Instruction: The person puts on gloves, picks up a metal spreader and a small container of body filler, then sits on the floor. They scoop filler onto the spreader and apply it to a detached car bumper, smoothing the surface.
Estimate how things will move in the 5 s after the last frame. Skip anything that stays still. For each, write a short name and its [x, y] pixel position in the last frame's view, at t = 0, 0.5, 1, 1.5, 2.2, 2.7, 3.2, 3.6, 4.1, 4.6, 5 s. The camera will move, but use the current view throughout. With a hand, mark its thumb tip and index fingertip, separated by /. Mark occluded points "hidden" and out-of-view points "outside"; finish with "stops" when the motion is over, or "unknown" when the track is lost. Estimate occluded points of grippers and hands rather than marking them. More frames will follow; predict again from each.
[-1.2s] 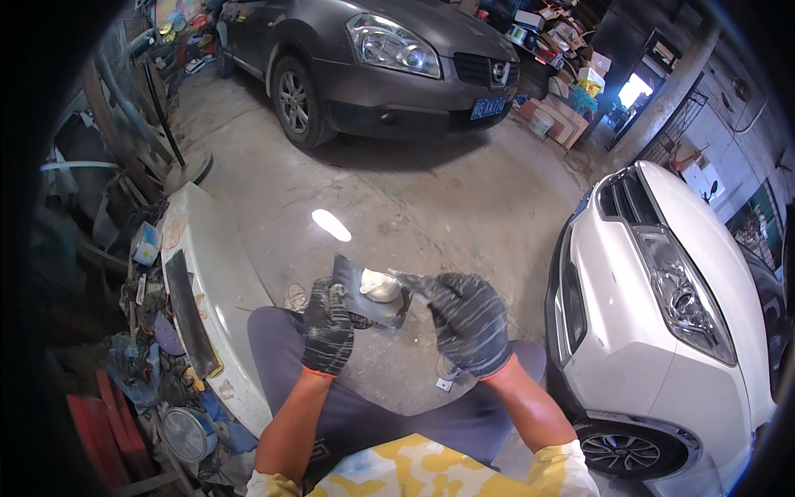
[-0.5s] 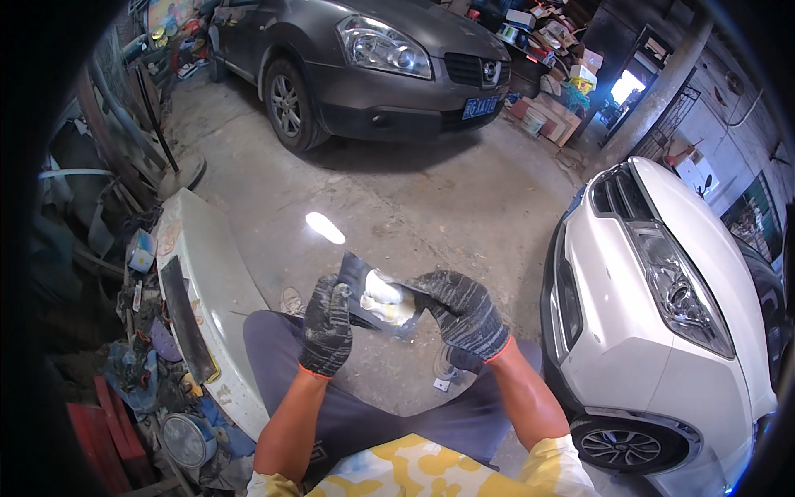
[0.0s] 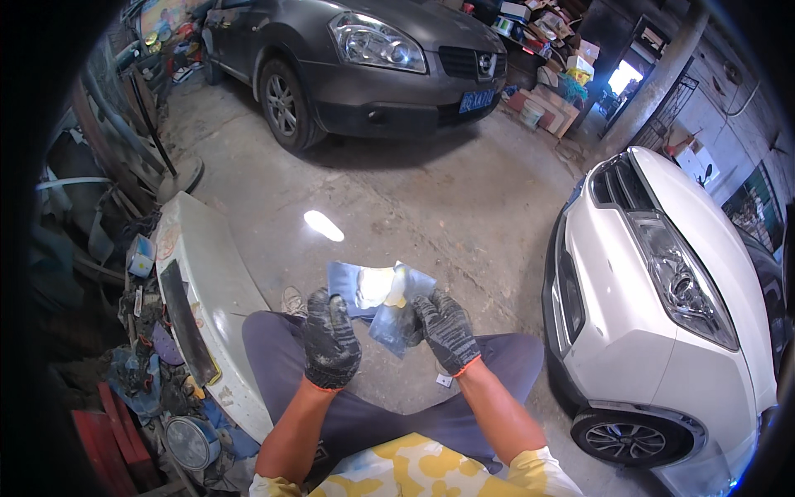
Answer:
metal spreader blade: [360, 287] [352, 308] [355, 294] [368, 295] [361, 294] [366, 317] [364, 297] [372, 292] [362, 295] [367, 299] [371, 317]
metal spreader blade: [401, 308] [424, 260] [388, 288] [389, 295] [405, 310] [426, 264] [397, 291] [390, 310] [423, 283] [396, 310] [428, 261]
left hand: [338, 306]/[337, 298] [333, 315]/[329, 295] [326, 292]/[334, 287] [348, 301]/[347, 291] [340, 314]/[335, 296] [348, 322]/[349, 311] [338, 305]/[334, 288] [346, 311]/[344, 289] [324, 298]/[326, 292] [359, 315]/[357, 297] [342, 315]/[346, 307]
right hand: [418, 300]/[415, 302] [436, 264]/[434, 255] [419, 313]/[399, 296] [417, 316]/[394, 295] [424, 298]/[419, 295] [437, 267]/[431, 264] [423, 318]/[407, 296] [420, 323]/[397, 302] [452, 296]/[437, 281] [412, 299]/[411, 297] [441, 269]/[437, 261]

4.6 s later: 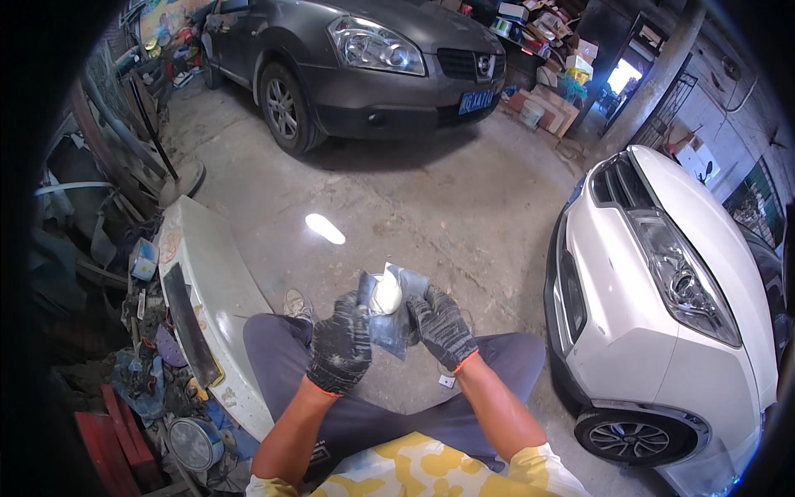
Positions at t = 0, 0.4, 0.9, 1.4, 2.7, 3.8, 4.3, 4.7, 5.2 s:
metal spreader blade: [368, 299] [372, 318] [360, 294] [374, 298] [381, 316] [359, 297] [455, 373] [402, 320] [367, 294]
metal spreader blade: [397, 311] [428, 261] [389, 302] [396, 286] [410, 274] [419, 313] [428, 315] [434, 316] [458, 306]
left hand: [360, 315]/[358, 298] [344, 316]/[348, 308] [332, 295]/[335, 292] [346, 301]/[346, 293] [344, 308]/[351, 308] [322, 290]/[331, 290] [421, 375]/[428, 348] [373, 320]/[373, 301] [328, 292]/[339, 291]
right hand: [412, 300]/[411, 298] [441, 270]/[437, 262] [418, 317]/[400, 294] [421, 311]/[403, 288] [432, 279]/[430, 271] [448, 316]/[435, 305] [444, 293]/[421, 291] [442, 311]/[436, 298] [452, 316]/[465, 294]

